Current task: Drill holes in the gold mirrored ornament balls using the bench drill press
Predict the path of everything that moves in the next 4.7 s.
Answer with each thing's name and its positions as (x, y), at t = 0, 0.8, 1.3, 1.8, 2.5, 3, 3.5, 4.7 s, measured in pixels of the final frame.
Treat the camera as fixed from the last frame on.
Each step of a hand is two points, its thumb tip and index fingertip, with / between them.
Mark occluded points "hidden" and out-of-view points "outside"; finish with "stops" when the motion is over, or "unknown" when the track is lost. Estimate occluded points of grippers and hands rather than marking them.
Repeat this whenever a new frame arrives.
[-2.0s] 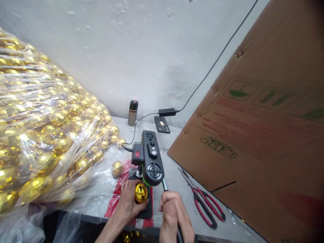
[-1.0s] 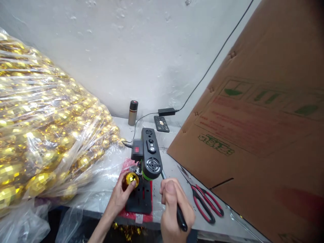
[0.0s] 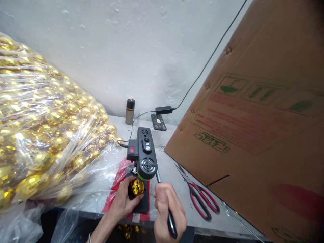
gold mirrored ornament ball: hidden hidden hidden hidden hidden hidden (115, 166) (137, 188)
left hand: (140, 193)/(137, 179) (140, 195)/(136, 180) (140, 194)/(137, 180) (140, 194)/(137, 180) (138, 199)/(136, 182) (105, 158)/(109, 156) (119, 166)/(117, 159) (138, 194)/(135, 180)
right hand: (161, 192)/(153, 203) (162, 202)/(150, 212) (160, 202)/(150, 210) (158, 201)/(149, 206) (161, 189)/(152, 199) unknown

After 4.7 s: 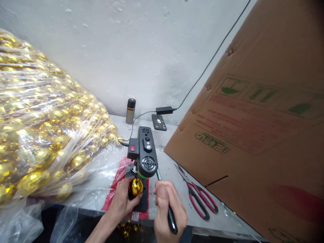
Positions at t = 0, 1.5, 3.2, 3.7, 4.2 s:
drill press lever handle: (166, 201) (161, 205) hidden hidden (163, 198)
left hand: (137, 193)/(134, 179) (138, 193)/(136, 180) (116, 178)/(122, 169) (106, 158)/(109, 153) (121, 167)/(122, 169)
right hand: (161, 188)/(153, 200) (159, 201)/(149, 210) unknown

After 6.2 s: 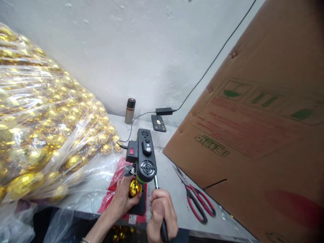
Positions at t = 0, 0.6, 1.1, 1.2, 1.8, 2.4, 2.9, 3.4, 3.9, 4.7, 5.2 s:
gold mirrored ornament ball: hidden hidden hidden hidden hidden hidden hidden (112, 168) (113, 190) (123, 187) (132, 189)
left hand: (137, 192)/(136, 183) (137, 192)/(136, 183) (137, 192)/(135, 184) (137, 192)/(135, 184) (137, 192)/(137, 181) (136, 197)/(136, 181) (106, 161)/(110, 154) (116, 168)/(115, 160) (117, 181)/(117, 174) (126, 185)/(124, 174) (134, 192)/(133, 178)
right hand: (158, 199)/(147, 211) (159, 206)/(147, 212) (157, 206)/(146, 212) (157, 205)/(147, 212) (156, 207)/(145, 210) (160, 194)/(151, 204) unknown

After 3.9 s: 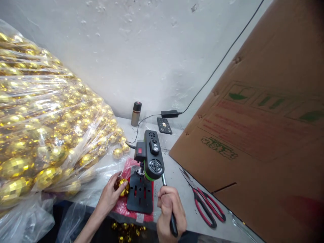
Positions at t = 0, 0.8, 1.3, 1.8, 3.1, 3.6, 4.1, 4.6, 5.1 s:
drill press lever handle: (169, 205) (171, 204) (174, 201) (170, 205) (168, 207) (168, 209) (160, 205) (170, 203) (170, 203)
gold mirrored ornament ball: (123, 187) (133, 184) (141, 187) (143, 187) (143, 187) (142, 188) (141, 188) (132, 222) hidden
gold mirrored ornament ball: (117, 153) (117, 153) (117, 153) (117, 153) (117, 153) (117, 153) (117, 153) (117, 153) (125, 164)
left hand: (125, 181)/(124, 174) (133, 185)/(131, 174) (141, 192)/(140, 179) (144, 195)/(143, 183) (144, 195)/(144, 184) (145, 195)/(144, 182) (145, 195)/(145, 181) (124, 174)/(126, 170) unknown
right hand: (164, 195)/(157, 206) (168, 192)/(158, 203) (169, 187)/(161, 200) (166, 196)/(158, 207) (166, 203)/(156, 211) (165, 204)/(156, 211) (161, 203)/(152, 208) (167, 192)/(157, 202) (166, 193)/(159, 204)

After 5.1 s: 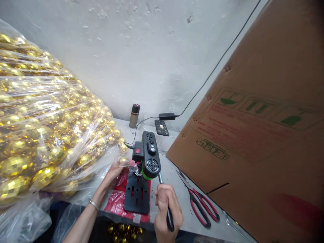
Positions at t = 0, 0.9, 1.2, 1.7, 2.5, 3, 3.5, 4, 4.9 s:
drill press lever handle: (166, 201) (169, 199) (168, 199) (168, 202) (165, 206) (164, 206) (164, 207) (160, 208) (167, 203)
gold mirrored ornament ball: (126, 170) (135, 186) (136, 186) (140, 189) (140, 189) (140, 189) (140, 189) (141, 191) (129, 220)
right hand: (162, 192)/(155, 203) (164, 187)/(157, 198) (165, 187)/(158, 199) (164, 192)/(157, 202) (161, 201)/(152, 207) (162, 201)/(153, 208) (162, 201)/(153, 210) (158, 203)/(149, 210) (165, 191)/(156, 202)

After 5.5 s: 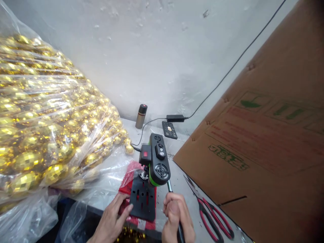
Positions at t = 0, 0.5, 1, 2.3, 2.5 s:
drill press lever handle: (175, 212) (177, 209) (179, 206) (173, 213) (172, 213)
gold mirrored ornament ball: (129, 149) (128, 160) (127, 176) (146, 191) (147, 190)

